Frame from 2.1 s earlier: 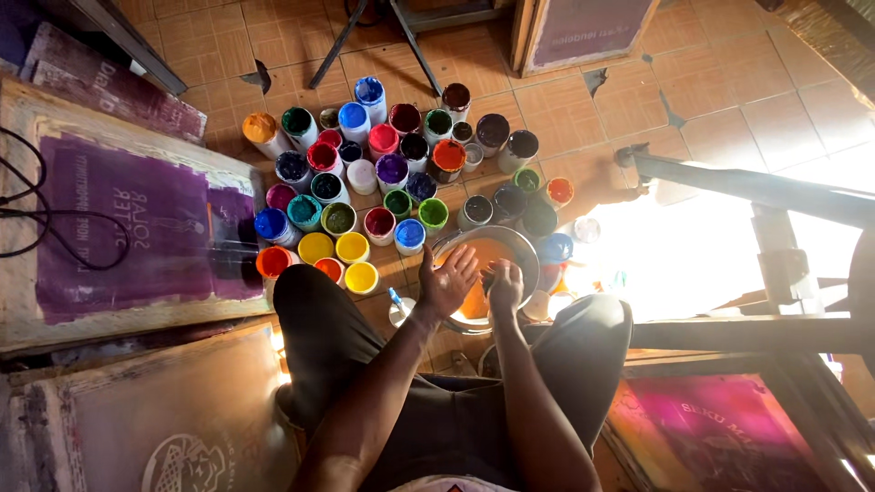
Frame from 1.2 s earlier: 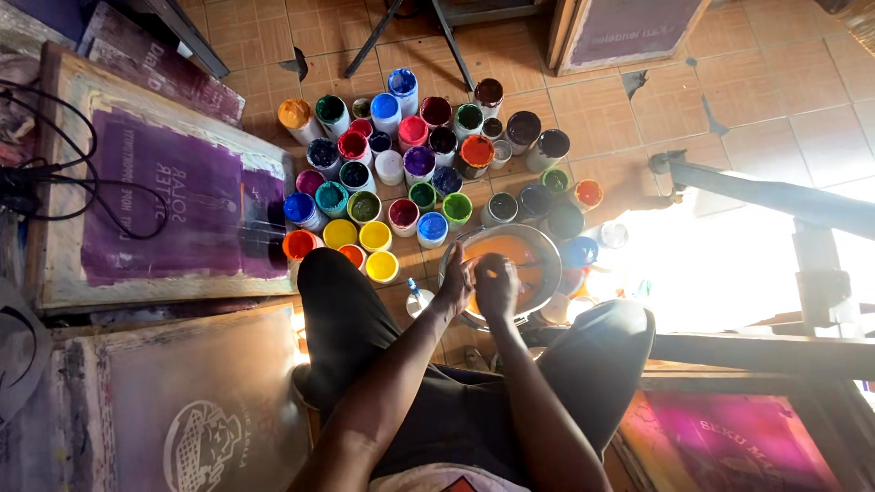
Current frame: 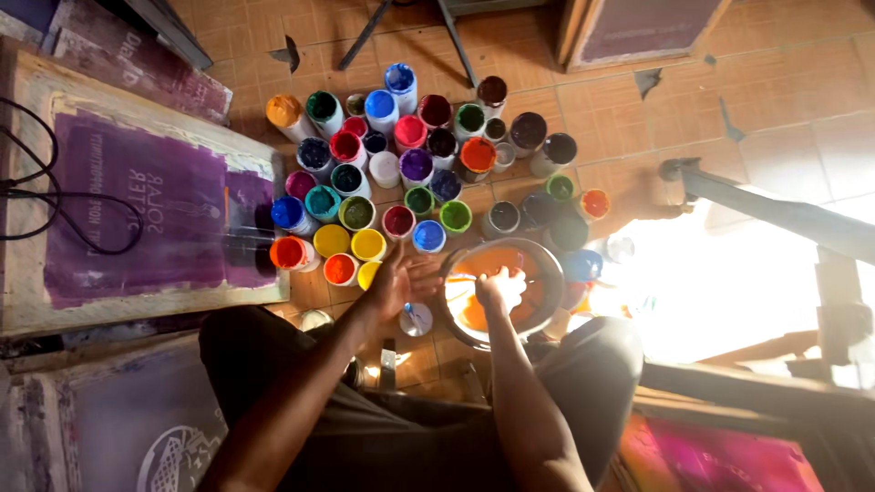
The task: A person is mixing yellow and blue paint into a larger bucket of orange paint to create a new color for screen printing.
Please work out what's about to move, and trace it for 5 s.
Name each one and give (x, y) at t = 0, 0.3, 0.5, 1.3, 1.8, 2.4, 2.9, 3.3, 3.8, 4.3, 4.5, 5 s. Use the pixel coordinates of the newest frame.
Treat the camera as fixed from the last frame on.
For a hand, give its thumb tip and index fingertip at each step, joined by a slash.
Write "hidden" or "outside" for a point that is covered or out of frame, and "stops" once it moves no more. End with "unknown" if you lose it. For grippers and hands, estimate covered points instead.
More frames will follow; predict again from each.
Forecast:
white jar of light blue paint: (429, 238) (429, 238) (429, 238) (426, 262) (422, 264) (399, 245) (396, 295) (392, 322) (402, 326) stops
left hand: (396, 241)/(432, 257) (314, 197)/(358, 209) (287, 197)/(330, 205) (313, 185)/(355, 196) (244, 180)/(297, 178) (303, 181)/(336, 193) (354, 265)/(385, 264) (351, 299)/(383, 295) (346, 300)/(374, 292) stops
right hand: (481, 281)/(495, 269) (421, 256)/(430, 233) (413, 254)/(419, 214) (423, 259)/(428, 251) (411, 276)/(427, 247) (393, 265)/(415, 220) (366, 345)/(416, 270) (373, 411)/(398, 337) (363, 407)/(381, 349) (368, 400)/(389, 348) (370, 393)/(394, 339) (370, 398)/(389, 347)

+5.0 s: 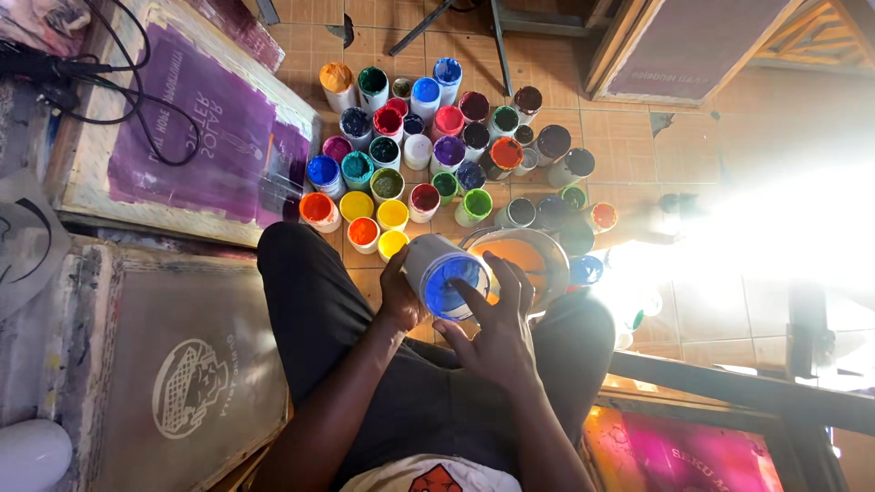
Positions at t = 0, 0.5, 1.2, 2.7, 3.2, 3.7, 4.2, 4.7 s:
white jar of light blue paint: (446, 277) (446, 274) (422, 249) (440, 237) (441, 227) (448, 229) (442, 236) (437, 234)
left hand: (408, 245)/(429, 245) (407, 241)/(429, 240) (388, 225)/(414, 220) (407, 209)/(436, 203) (409, 199)/(433, 195) (414, 201)/(435, 195) (409, 211)/(429, 205) (402, 216)/(427, 206)
right hand: (431, 323)/(452, 283) (471, 312)/(464, 278) (489, 265)/(489, 273) (473, 317)/(476, 307) (500, 289)/(500, 289) (503, 284)/(502, 283) (509, 280)/(505, 290) (504, 269)/(506, 281)

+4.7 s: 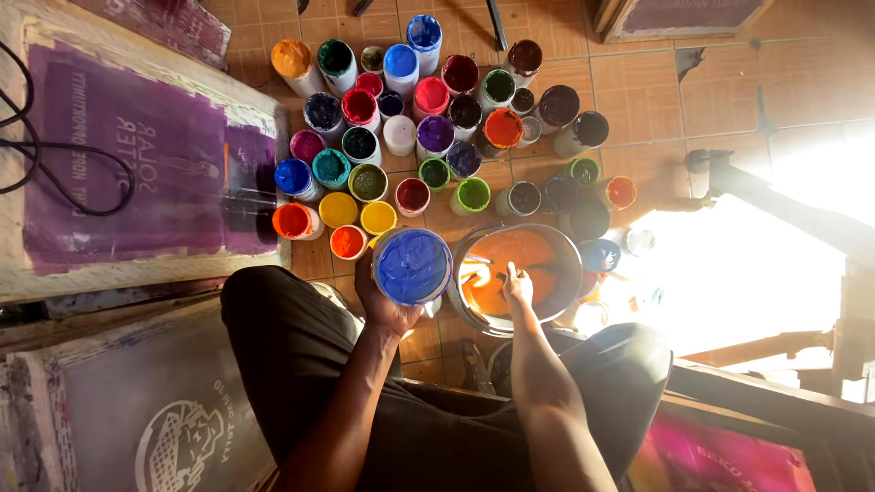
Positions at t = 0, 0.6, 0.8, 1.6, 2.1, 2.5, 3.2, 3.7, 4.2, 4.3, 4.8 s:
white jar of light blue paint: (412, 265) (413, 258) (411, 254) (410, 249) (399, 245) (391, 255) (382, 267) (381, 262) (386, 264) (383, 265) (386, 256)
white spray bottle with blue nozzle: (431, 305) (431, 305) (431, 305) (436, 311) (557, 280) (471, 422) (479, 431) (478, 398) (488, 410) (474, 401) (491, 389)
left hand: (367, 249)/(396, 232) (368, 248)/(400, 229) (369, 247)/(398, 229) (356, 236)/(394, 221) (345, 235)/(382, 214) (329, 237)/(363, 222) (317, 245)/(345, 234) (313, 245)/(341, 232) (316, 245)/(346, 229) stops
right hand: (501, 262)/(505, 272) (504, 265)/(506, 268) (470, 276)/(470, 263) (449, 288)/(444, 286) (484, 352)/(483, 318) (417, 397)/(415, 355) (411, 367)/(429, 353) (424, 339)/(441, 322) (422, 338)/(440, 330) (425, 333)/(442, 328) (433, 323)/(444, 305)

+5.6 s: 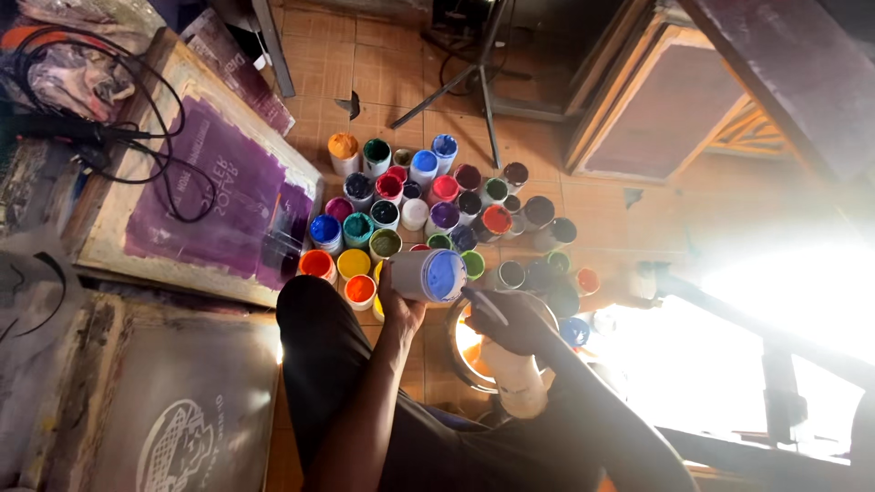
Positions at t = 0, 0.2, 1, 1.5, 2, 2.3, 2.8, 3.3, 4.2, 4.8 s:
white spray bottle with blue nozzle: (513, 368) (516, 368) (516, 373) (518, 368) (511, 368) (514, 372) (507, 368) (495, 359) (426, 340) (432, 342)
right hand: (464, 317)/(474, 313) (467, 313)/(479, 311) (465, 323)/(476, 325) (470, 321)/(480, 322) (466, 323)/(476, 321) (467, 326)/(476, 328) (466, 323)/(476, 320) (463, 322)/(469, 321) (415, 352)/(416, 344) (462, 336)/(459, 335)

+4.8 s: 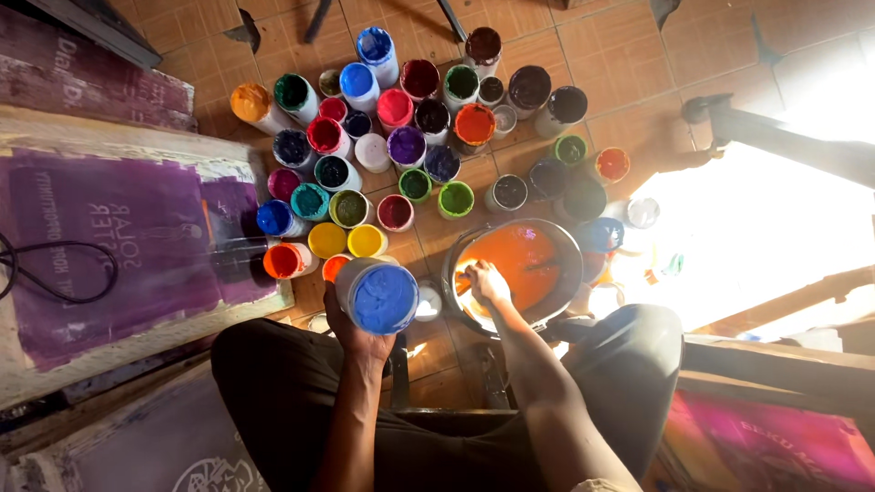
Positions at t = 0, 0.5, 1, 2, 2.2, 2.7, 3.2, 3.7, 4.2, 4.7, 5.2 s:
white jar of light blue paint: (377, 294) (392, 294) (398, 288) (412, 285) (416, 286) (410, 289) (411, 299) (417, 297) (414, 294) (414, 289) (423, 288)
thin stirring knife: (541, 265) (520, 262) (539, 256) (518, 298) (548, 246) (525, 252) (537, 272) (519, 272) (536, 267) (585, 285) (542, 290)
left hand: (326, 282)/(352, 265) (338, 279)/(366, 262) (342, 279)/(368, 261) (355, 268)/(383, 258) (361, 268)/(389, 257) (355, 277)/(387, 265) (359, 278)/(383, 267) (366, 272)/(389, 265) (361, 273)/(388, 264) (358, 275)/(389, 265) (369, 275)/(402, 266)
right hand: (471, 275)/(468, 273) (546, 231)/(552, 234) (575, 242)/(578, 236) (529, 233)/(531, 241) (576, 226)/(575, 233) (539, 253)/(537, 244) (526, 268)/(524, 258) (534, 260)/(532, 257) (578, 276)/(580, 261) (591, 295)/(593, 282) (582, 270)/(586, 261)

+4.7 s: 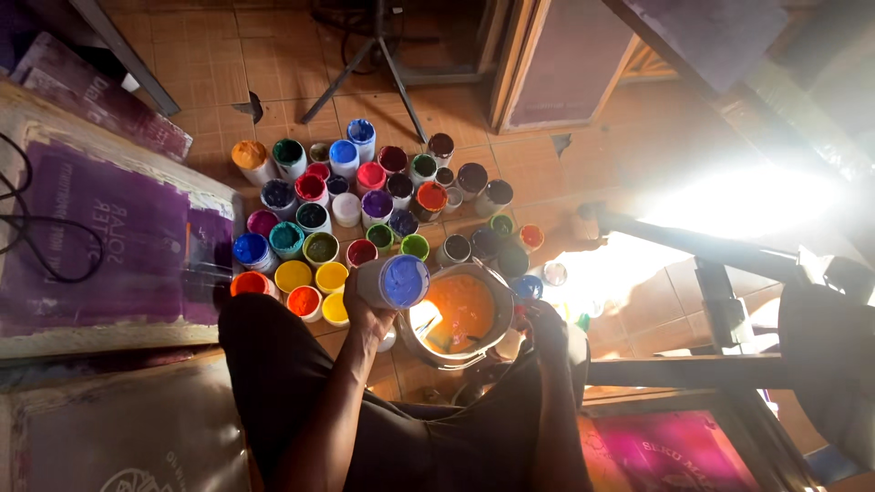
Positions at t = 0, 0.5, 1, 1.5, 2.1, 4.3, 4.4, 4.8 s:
white jar of light blue paint: (394, 282) (400, 284) (410, 287) (425, 293) (436, 301) (449, 306) (444, 308) (435, 303)
thin stirring knife: (520, 303) (488, 304) (574, 286) (457, 297) (465, 308) (482, 304) (475, 310) (463, 321)
left hand: (353, 263)/(376, 262) (359, 268)/(383, 267) (372, 270)/(398, 269) (389, 274)/(414, 277) (406, 277)/(426, 283) (409, 274)/(429, 287) (407, 276)/(426, 288) (396, 281)/(416, 292)
right hand: (524, 306)/(525, 300) (518, 285)/(520, 278) (581, 290)/(573, 289) (499, 292)/(486, 300) (512, 300)/(499, 313) (513, 283)/(508, 287) (513, 296)/(501, 308) (503, 296)/(492, 296)

